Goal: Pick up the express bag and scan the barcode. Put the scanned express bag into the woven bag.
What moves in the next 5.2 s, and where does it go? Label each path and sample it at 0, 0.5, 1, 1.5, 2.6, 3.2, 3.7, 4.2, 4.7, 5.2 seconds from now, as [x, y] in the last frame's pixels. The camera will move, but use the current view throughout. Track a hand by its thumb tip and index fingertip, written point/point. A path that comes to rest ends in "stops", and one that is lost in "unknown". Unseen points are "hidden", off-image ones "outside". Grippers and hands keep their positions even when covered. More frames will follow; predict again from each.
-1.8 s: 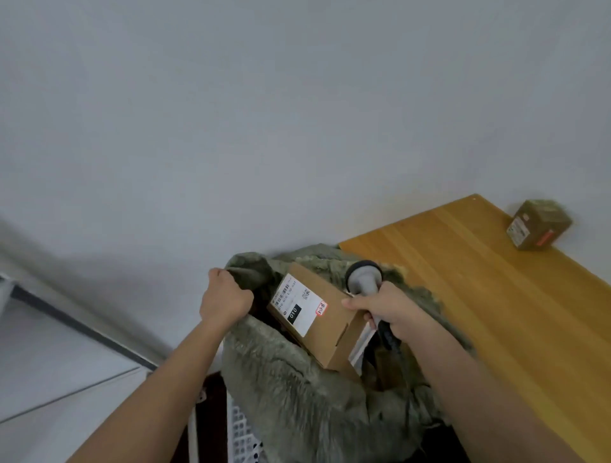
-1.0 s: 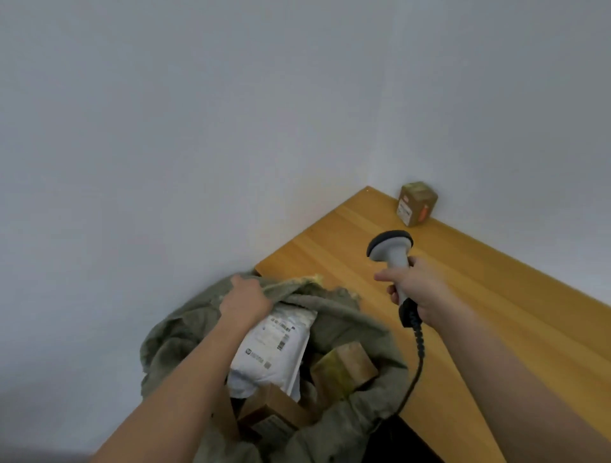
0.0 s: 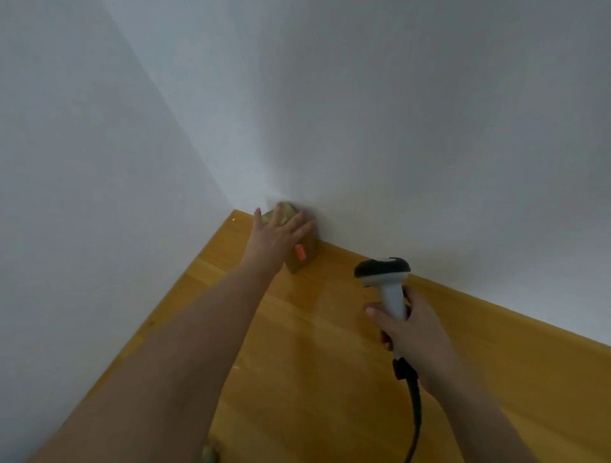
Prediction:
grey corded barcode scanner: [390, 294] [393, 304] [350, 416] hidden hidden hidden hidden hidden hidden hidden
small taped cardboard box with orange sticker: [294, 239] [289, 270] [236, 391] hidden hidden hidden hidden hidden hidden hidden
left hand: [276, 249]/[312, 213] [282, 272]/[298, 243] [190, 432]/[202, 398] unknown
right hand: [367, 307]/[377, 289] [371, 313]/[385, 296] [286, 428]/[330, 391] unknown

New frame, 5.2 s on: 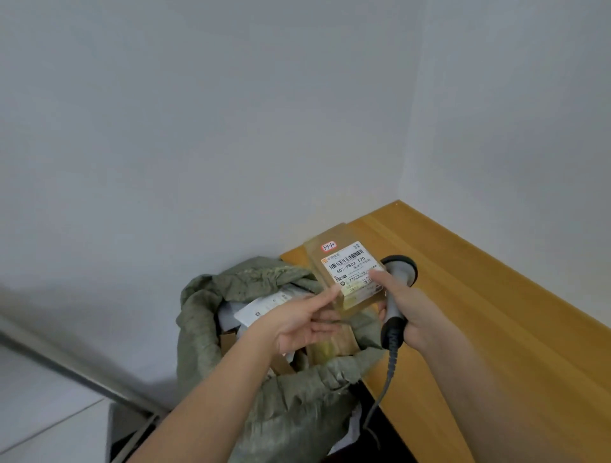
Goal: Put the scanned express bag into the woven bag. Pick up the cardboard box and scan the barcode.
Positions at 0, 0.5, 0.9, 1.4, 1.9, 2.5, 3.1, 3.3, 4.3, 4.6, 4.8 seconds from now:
grey corded barcode scanner: [398, 286] [313, 290] [250, 289] [276, 285] [366, 316] [321, 286] [285, 285] [306, 290] [318, 281] [337, 305] [334, 298]
green woven bag: [277, 372] [256, 355] [239, 345] [250, 350] [264, 355] [252, 361] [231, 358] [234, 356] [247, 353] [256, 369] [254, 368]
small taped cardboard box with orange sticker: [346, 269] [250, 288] [190, 295] [165, 325] [165, 325] [165, 325] [165, 325] [165, 325] hidden hidden hidden
left hand: [341, 289]/[344, 303] [207, 329]/[202, 330] [162, 311]/[159, 287] [191, 306]/[173, 284] [223, 327]/[211, 301] [174, 328]/[177, 338] [125, 298]/[131, 293] [155, 293]/[154, 298] [192, 280]/[190, 290] [209, 309]/[180, 318] [207, 351]/[187, 363]
right hand: [365, 273]/[366, 288] [285, 292]/[293, 303] [219, 295]/[239, 301] [263, 303]/[266, 302] [348, 328]/[365, 330] [303, 297]/[317, 296] [271, 303]/[271, 307] [285, 298]/[286, 305] [296, 275]/[300, 288] [313, 298]/[319, 314] [309, 293]/[319, 309]

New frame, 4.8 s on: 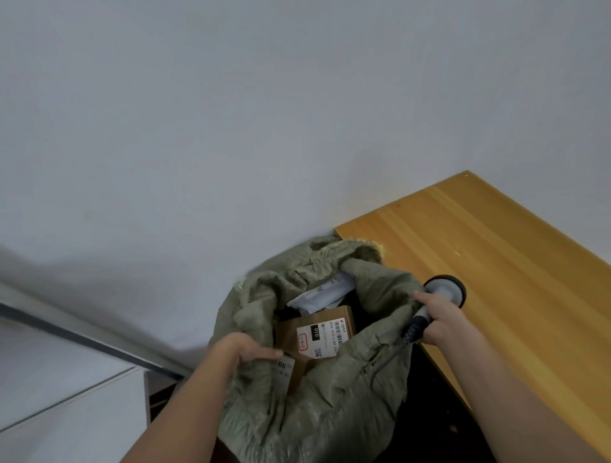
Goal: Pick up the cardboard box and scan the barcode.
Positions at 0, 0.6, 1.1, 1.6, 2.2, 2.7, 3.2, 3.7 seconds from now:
grey corded barcode scanner: [437, 299] [478, 297] [487, 286] [474, 286] outside outside outside outside
green woven bag: [315, 358] [315, 343] [322, 345] [315, 346] [320, 303] stops
left hand: [285, 353]/[254, 359] [282, 294]/[279, 303] [293, 282]/[298, 278] [305, 253]/[310, 252] [445, 261]/[452, 264] [577, 276]/[590, 280] outside outside
right hand: [406, 291]/[410, 308] [447, 288]/[451, 292] [452, 279]/[456, 281] [447, 277]/[445, 279] [597, 339]/[597, 339] outside outside outside

